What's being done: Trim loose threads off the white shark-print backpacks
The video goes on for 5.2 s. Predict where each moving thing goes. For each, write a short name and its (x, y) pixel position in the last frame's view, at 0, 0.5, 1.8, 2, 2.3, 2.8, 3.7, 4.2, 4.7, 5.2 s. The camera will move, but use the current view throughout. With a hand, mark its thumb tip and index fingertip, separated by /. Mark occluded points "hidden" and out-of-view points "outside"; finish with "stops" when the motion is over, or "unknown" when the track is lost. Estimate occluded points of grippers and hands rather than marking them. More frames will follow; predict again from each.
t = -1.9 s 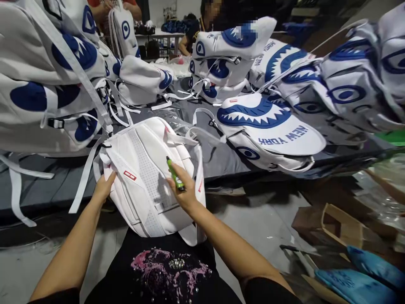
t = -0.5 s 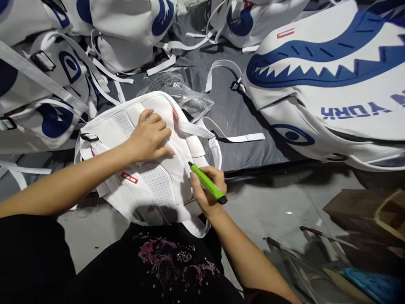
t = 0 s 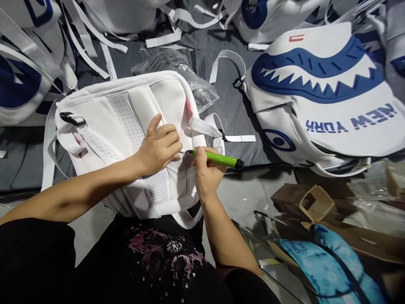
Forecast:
white shark-print backpack: (133, 144) (128, 141) (125, 138) (123, 137) (126, 137) (124, 137) (120, 170) (156, 208) (162, 194) (164, 184)
green pen-shaped lighter: (216, 158) (211, 156) (209, 143) (205, 142) (210, 145) (206, 150) (235, 226) (193, 197) (192, 192) (187, 175)
left hand: (181, 154)/(176, 153) (182, 152)/(176, 155) (179, 149)/(174, 155) (175, 145)/(176, 155) (180, 149)/(179, 152) (181, 150)/(181, 150) (181, 182)/(164, 168) (158, 170)/(164, 142) (165, 157)/(190, 118) (166, 149)/(190, 121)
right hand: (198, 147)/(195, 152) (193, 146)/(191, 151) (187, 141)/(188, 151) (182, 141)/(184, 151) (188, 140)/(189, 149) (186, 143)/(188, 150) (213, 204)/(239, 193) (178, 181)/(169, 174) (175, 186)/(172, 170) (177, 173)/(173, 164)

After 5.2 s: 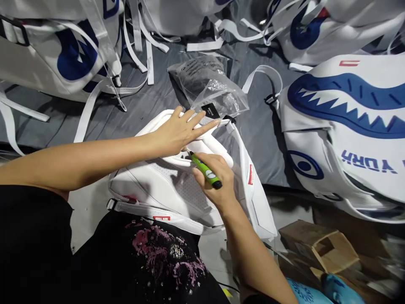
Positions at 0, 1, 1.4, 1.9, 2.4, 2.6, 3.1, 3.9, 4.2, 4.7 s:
white shark-print backpack: (177, 176) (179, 169) (177, 169) (175, 167) (176, 168) (178, 170) (180, 173) (182, 173) (179, 170) (176, 172)
green pen-shaped lighter: (205, 170) (203, 162) (202, 163) (197, 161) (196, 161) (196, 161) (187, 158) (184, 157) (176, 153) (177, 152)
left hand: (187, 144)/(218, 121) (190, 138)/(208, 118) (189, 138)/(208, 119) (191, 137)/(208, 121) (189, 144)/(209, 120) (177, 149)/(205, 114) (167, 141)/(201, 115) (161, 136)/(192, 108) (161, 134)/(189, 110) (160, 135)/(190, 111)
right hand: (195, 166)/(194, 157) (195, 162)/(187, 157) (196, 162)/(187, 157) (194, 162)/(186, 157) (193, 162)/(183, 156) (189, 161)/(181, 154) (182, 159)/(175, 148) (174, 153)/(171, 147) (170, 152)/(168, 147) (170, 150)/(170, 146)

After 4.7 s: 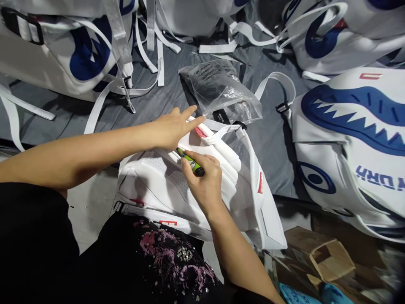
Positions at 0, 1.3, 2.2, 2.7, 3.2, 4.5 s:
white shark-print backpack: (187, 182) (179, 189) (180, 184) (183, 186) (176, 186) (184, 182)
green pen-shaped lighter: (190, 162) hidden hidden hidden (303, 124) (208, 148)
small black and pink tag: hidden hidden (252, 110) (221, 119) (266, 116) hidden
left hand: (172, 142)/(204, 119) (172, 137)/(201, 121) (172, 138)/(201, 119) (171, 139)/(202, 120) (177, 144)/(201, 120) (158, 162)/(157, 125)
right hand: (184, 160)/(183, 154) (216, 123)/(224, 117) (251, 117)/(258, 118) (217, 126)/(220, 123) (278, 116)/(271, 117) (172, 158)/(172, 158)

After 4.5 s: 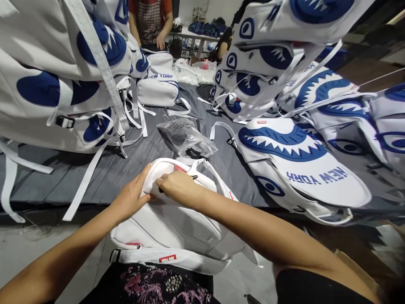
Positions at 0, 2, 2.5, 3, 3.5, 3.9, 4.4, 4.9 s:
white shark-print backpack: (177, 215) (168, 71) stops
white shark-print backpack: (297, 169) (294, 153) (307, 169) hidden (187, 209) (175, 203) (183, 197) (187, 195)
green pen-shaped lighter: (187, 175) hidden hidden hidden outside (250, 253) (216, 224) (211, 229)
left hand: (152, 193)/(148, 164) (187, 118)/(185, 111) (191, 171)/(192, 159) unknown
right hand: (163, 187)/(163, 187) (288, 171)/(284, 172) (303, 189)/(302, 189) unknown

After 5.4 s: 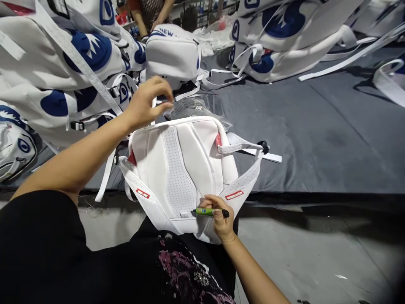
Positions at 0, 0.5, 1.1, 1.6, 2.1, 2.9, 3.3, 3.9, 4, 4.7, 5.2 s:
white shark-print backpack: (182, 177) (181, 178) (176, 170) (173, 163) (170, 156) (168, 155) (167, 154) (167, 153) (166, 154) (167, 156) (168, 159)
green pen-shaped lighter: (210, 212) (207, 212) (230, 186) (248, 185) (255, 188) (236, 178) (237, 174) (234, 168) (235, 170) (236, 175) (234, 177)
left hand: (176, 115)/(173, 112) (161, 133)/(159, 133) (103, 197)/(93, 201) (213, 175)/(218, 163) (213, 172)/(206, 168) (207, 171)/(204, 173) (207, 173)/(204, 174) (207, 173)/(205, 175) (207, 174)/(205, 175) (208, 175)/(206, 175) (209, 172)/(202, 166)
right hand: (215, 209)/(205, 197) (211, 206)/(203, 197) (240, 191)/(232, 171) (235, 175)/(235, 168) (238, 175)/(236, 175) (221, 169)/(220, 173) (222, 166)/(220, 173) (220, 163)/(218, 172) (220, 164)/(218, 173) (220, 167)/(220, 171) (219, 171)/(220, 172)

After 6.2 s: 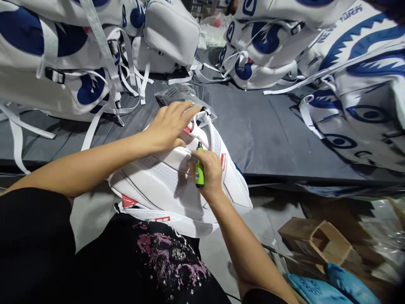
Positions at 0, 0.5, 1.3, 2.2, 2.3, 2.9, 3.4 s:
white shark-print backpack: (177, 177) (181, 174) (180, 173) (183, 169) (186, 169) (185, 168) (178, 165)
green pen-shaped lighter: (199, 165) (198, 170) (198, 139) (196, 137) (196, 137) (213, 150) (198, 151)
left hand: (182, 139)/(198, 112) (179, 150)/(208, 124) (183, 144)/(202, 121) (181, 144)/(199, 120) (179, 145)/(200, 120) (184, 141)/(195, 120) (186, 137)/(195, 120)
right hand: (191, 161)/(189, 154) (190, 167)/(192, 159) (195, 143)/(198, 133) (193, 141)/(196, 126) (194, 142)/(196, 126) (202, 145)/(202, 141) (193, 152)/(187, 148)

